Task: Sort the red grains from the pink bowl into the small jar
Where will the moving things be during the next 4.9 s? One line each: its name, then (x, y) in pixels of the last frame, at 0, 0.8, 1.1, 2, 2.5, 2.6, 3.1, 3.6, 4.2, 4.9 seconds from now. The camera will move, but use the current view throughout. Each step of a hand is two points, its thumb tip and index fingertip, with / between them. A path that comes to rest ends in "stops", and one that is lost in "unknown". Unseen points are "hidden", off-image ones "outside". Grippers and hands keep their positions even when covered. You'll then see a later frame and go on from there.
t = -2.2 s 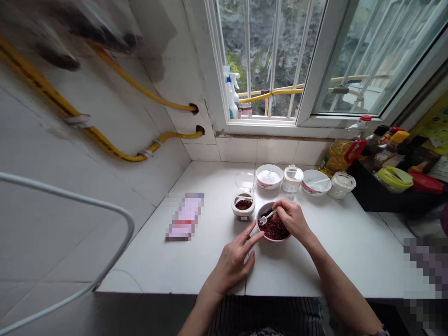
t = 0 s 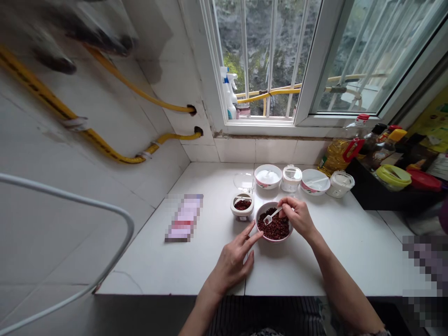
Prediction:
small white plastic spoon: (272, 216) (274, 216) (272, 218) (259, 199) (273, 210) (272, 217) stops
right hand: (283, 205)/(278, 210) (282, 207)/(276, 212) (280, 208)/(275, 214) (273, 197)/(266, 197) (283, 203)/(278, 206) (280, 208)/(275, 212) (282, 206)/(277, 209) (281, 207)/(276, 210) stops

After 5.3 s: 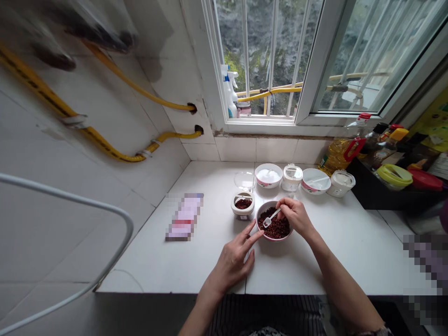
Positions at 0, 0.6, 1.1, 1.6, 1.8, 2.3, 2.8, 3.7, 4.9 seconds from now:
small white plastic spoon: (272, 217) (272, 217) (271, 218) (272, 218) (269, 219) (271, 214) (252, 201) (272, 217) (267, 205)
right hand: (281, 207)/(276, 210) (282, 206)/(277, 209) (281, 207)/(277, 211) (281, 207)/(276, 211) (279, 208)/(274, 212) (283, 203)/(278, 206) (265, 206)/(255, 208) (281, 207)/(276, 212) (278, 198)/(274, 200)

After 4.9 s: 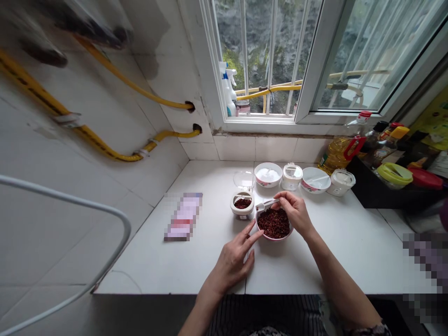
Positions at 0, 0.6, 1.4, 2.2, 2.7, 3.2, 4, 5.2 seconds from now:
small white plastic spoon: (267, 204) (258, 196) (275, 215) (258, 200) (273, 211) (272, 216) (271, 216) (271, 210)
right hand: (278, 198)/(274, 199) (273, 199)/(264, 200) (284, 203)/(281, 206) (271, 198)/(266, 198) (282, 202)/(276, 206) stops

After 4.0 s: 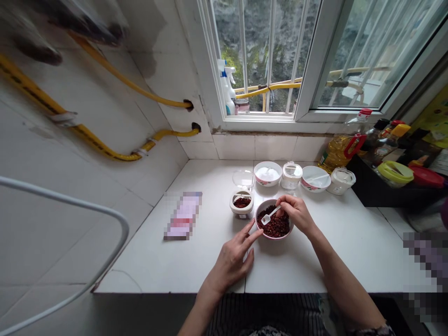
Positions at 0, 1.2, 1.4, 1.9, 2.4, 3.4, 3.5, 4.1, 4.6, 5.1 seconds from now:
small white plastic spoon: (271, 215) (271, 209) (267, 214) (268, 216) (268, 214) (256, 201) (268, 206) (270, 216) stops
right hand: (280, 204)/(277, 206) (280, 204)/(274, 207) (275, 207)/(269, 212) (275, 207)/(270, 215) (277, 203)/(274, 207) (273, 202)/(264, 203) (281, 199)/(274, 203) (279, 204)/(275, 209) stops

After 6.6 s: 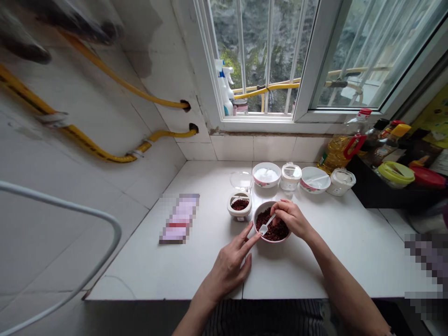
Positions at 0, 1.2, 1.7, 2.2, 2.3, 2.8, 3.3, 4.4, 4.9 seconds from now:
small white plastic spoon: (267, 224) (271, 223) (271, 223) (269, 223) (270, 222) (269, 221) (260, 199) (272, 216) (272, 216)
right hand: (275, 211)/(272, 217) (278, 210)/(275, 216) (278, 209)/(275, 216) (278, 210)/(274, 215) (278, 209)/(274, 213) (279, 208)/(276, 211) (274, 194)/(269, 196) (282, 204)/(278, 210) (281, 205)/(277, 211)

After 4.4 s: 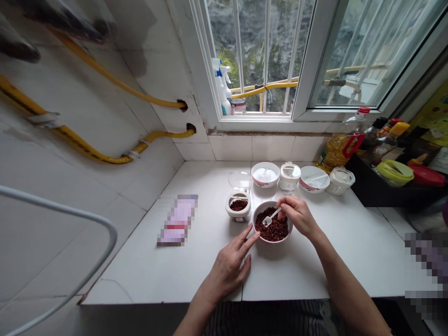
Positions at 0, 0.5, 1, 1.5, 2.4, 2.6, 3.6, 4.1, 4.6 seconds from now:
small white plastic spoon: (272, 217) (271, 216) (255, 199) (270, 210) (271, 218) (271, 216) (270, 206) (246, 203) (272, 207)
left hand: (245, 252)/(260, 232) (245, 252)/(260, 232) (246, 252)/(259, 232) (246, 253)/(260, 232) (245, 253)/(260, 232) (245, 253)/(261, 232) (255, 246)/(261, 234) stops
right hand: (281, 204)/(277, 210) (280, 205)/(277, 211) (269, 196)/(263, 197) (282, 201)/(275, 205) (279, 205)/(276, 209) (279, 204)/(277, 207) (279, 195)/(278, 198) (259, 206)/(250, 207) (279, 203)/(274, 209)

